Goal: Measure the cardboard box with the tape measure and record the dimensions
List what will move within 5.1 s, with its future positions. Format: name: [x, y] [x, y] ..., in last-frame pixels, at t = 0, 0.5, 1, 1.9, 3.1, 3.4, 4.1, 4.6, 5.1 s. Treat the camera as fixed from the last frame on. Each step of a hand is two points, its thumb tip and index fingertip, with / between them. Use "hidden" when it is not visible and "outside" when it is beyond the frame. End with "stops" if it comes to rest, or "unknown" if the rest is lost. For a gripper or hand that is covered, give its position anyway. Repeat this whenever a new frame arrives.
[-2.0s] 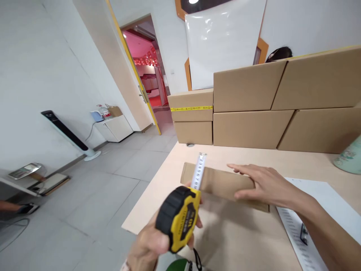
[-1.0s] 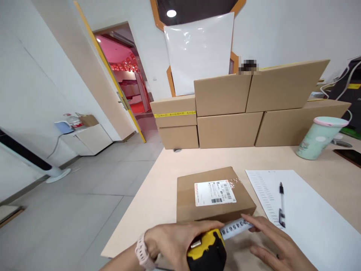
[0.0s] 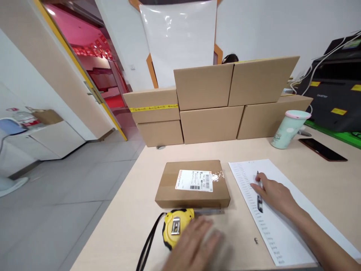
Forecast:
black and clear pen: [259, 192] [278, 178] [274, 173] stops
left hand: [212, 269]/[218, 232] outside/[269, 202] [312, 266]/[266, 204] unknown
right hand: [254, 181]/[257, 182] [264, 173]/[268, 171] [250, 177]/[253, 182] [252, 180]/[263, 187] [254, 181]/[264, 188] stops

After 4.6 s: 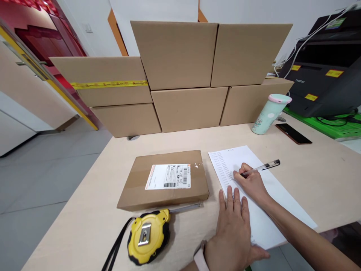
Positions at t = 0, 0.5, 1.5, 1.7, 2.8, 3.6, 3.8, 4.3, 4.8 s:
yellow and black tape measure: [148, 236] [148, 236] [148, 236] [148, 236] [157, 236] [105, 215] [104, 187] [108, 178] [105, 183]
black and clear pen: [258, 169] [259, 169] [258, 168] [258, 169] [231, 197] stops
left hand: [281, 255]/[246, 197] [279, 253]/[246, 197] [279, 254]/[246, 197] [278, 254]/[246, 197] [163, 259]/[141, 219] [99, 239]/[111, 203] [101, 191]/[108, 182] [98, 168]/[105, 171] [93, 190]/[101, 169]

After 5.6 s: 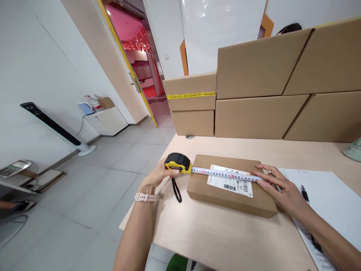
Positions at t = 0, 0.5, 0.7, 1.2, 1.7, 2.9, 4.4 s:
right hand: [259, 181]/[251, 174] [265, 181]/[253, 172] [265, 183]/[261, 177] [269, 182]/[262, 180] stops

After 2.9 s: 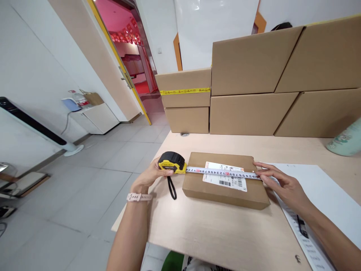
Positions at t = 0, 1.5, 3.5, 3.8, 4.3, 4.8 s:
yellow and black tape measure: [172, 163] [172, 163] hidden [243, 256] [245, 254] [242, 256]
right hand: [261, 177]/[257, 178] [262, 177]/[257, 177] [250, 168]/[234, 161] [229, 155]/[218, 153] [225, 155]/[221, 157] [224, 154]/[225, 160]

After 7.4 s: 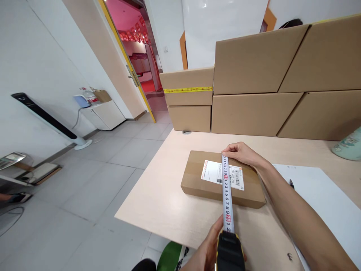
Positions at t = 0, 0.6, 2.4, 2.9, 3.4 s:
yellow and black tape measure: [230, 252] [230, 253] hidden [171, 194] [162, 181]
small cardboard box with shipping label: [222, 178] [222, 178] [222, 178] [223, 180] [234, 176]
right hand: [222, 154]/[223, 157] [222, 154]/[223, 157] [252, 151]/[245, 146] [262, 217]/[260, 187] [270, 193]/[278, 161]

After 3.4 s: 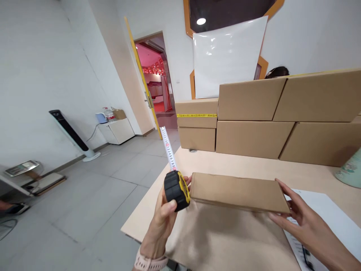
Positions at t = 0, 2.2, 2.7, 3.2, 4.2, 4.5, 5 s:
yellow and black tape measure: [177, 190] hidden [246, 231] [249, 222] [249, 218] stops
small cardboard box with shipping label: [238, 193] [232, 188] stops
right hand: [272, 211]/[278, 181] [247, 159]/[239, 172] [249, 159]/[237, 170] [247, 158]/[236, 170] stops

